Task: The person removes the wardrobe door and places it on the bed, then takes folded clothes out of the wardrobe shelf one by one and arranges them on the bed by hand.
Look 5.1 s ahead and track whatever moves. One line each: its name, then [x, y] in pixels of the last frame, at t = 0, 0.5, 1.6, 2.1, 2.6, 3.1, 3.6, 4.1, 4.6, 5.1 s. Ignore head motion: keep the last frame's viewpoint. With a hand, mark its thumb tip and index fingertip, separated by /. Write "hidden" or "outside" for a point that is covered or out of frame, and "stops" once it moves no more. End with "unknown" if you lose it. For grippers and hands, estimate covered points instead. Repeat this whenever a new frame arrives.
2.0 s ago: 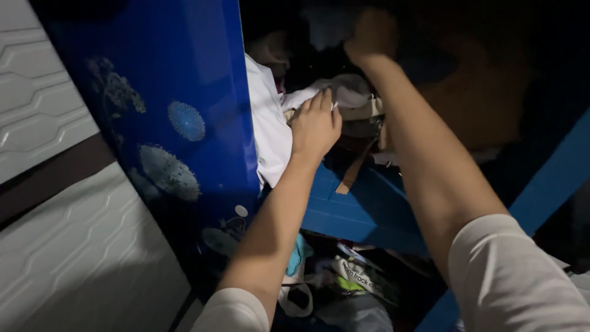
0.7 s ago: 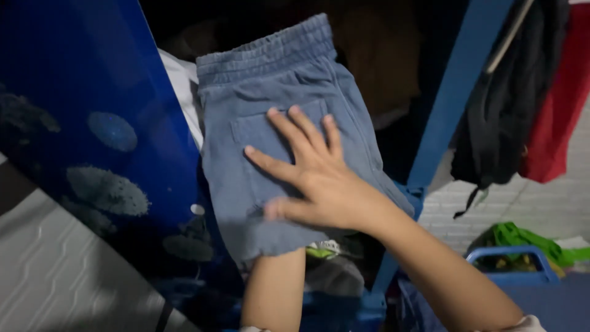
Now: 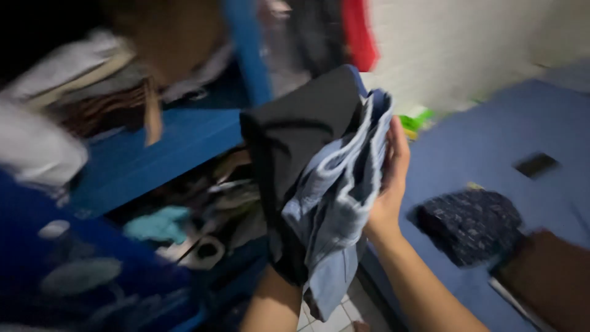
folded light blue shorts with black garment: [318, 184] [515, 277] outside outside outside outside outside outside outside outside
left hand: [310, 191]/[320, 184] [481, 256]/[491, 255] outside outside outside/[589, 280] [566, 308]/[556, 294] [517, 277]/[499, 261] [454, 263]/[442, 247] [557, 312]/[551, 296] outside/[581, 308]
right hand: [342, 175]/[395, 119] [547, 290]/outside outside outside outside [584, 331]/outside [509, 296]/[519, 265] [444, 280]/[449, 250] [550, 318]/[568, 307] outside

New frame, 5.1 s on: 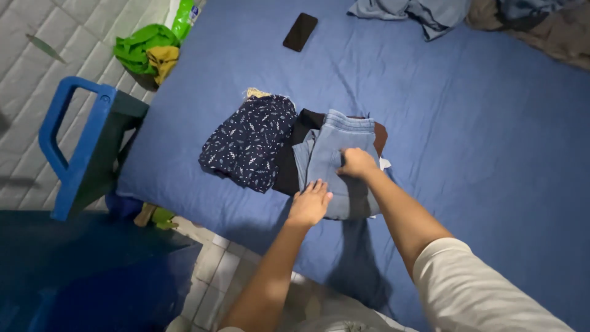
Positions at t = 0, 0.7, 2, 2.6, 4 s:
folded light blue shorts with black garment: [336, 166] [335, 170] [254, 210] stops
left hand: [328, 196]/[324, 185] [312, 202]/[303, 187] outside unknown
right hand: [339, 176]/[345, 158] [347, 158]/[349, 154] outside unknown

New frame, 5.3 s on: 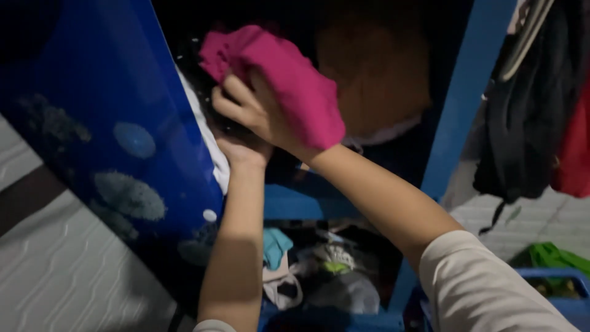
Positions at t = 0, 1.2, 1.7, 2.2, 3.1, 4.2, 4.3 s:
pink and black polka-dot clothes bundle: [258, 83] [494, 279] outside hidden hidden hidden hidden
left hand: [209, 111]/[231, 84] [372, 230]/[360, 199] outside unknown
right hand: [244, 104]/[225, 92] outside outside unknown

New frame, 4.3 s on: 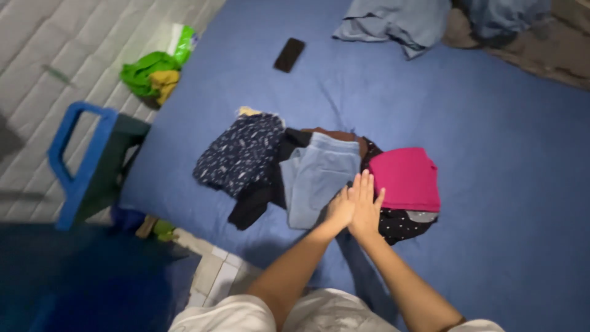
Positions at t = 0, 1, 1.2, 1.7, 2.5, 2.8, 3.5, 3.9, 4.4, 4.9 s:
left hand: [351, 191]/[345, 187] outside outside outside unknown
right hand: [348, 196]/[359, 174] outside outside outside unknown

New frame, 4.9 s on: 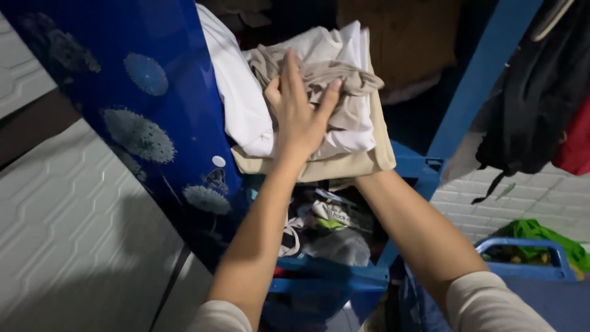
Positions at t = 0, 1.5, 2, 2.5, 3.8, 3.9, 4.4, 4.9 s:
stack of white and beige clothes: [318, 101] outside hidden hidden hidden hidden hidden hidden

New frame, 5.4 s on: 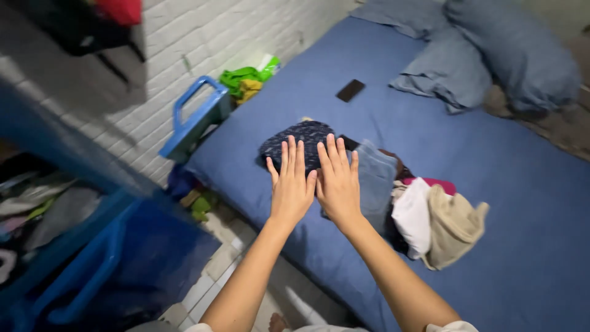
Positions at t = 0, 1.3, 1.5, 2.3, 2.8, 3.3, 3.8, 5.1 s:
gray plaid and brown ribbed clothes bundle: outside outside outside outside outside outside outside [13, 119]
left hand: [315, 172]/[298, 143] outside outside outside outside outside outside outside
right hand: [318, 174]/[321, 144] [6, 136]/outside outside outside outside outside outside outside

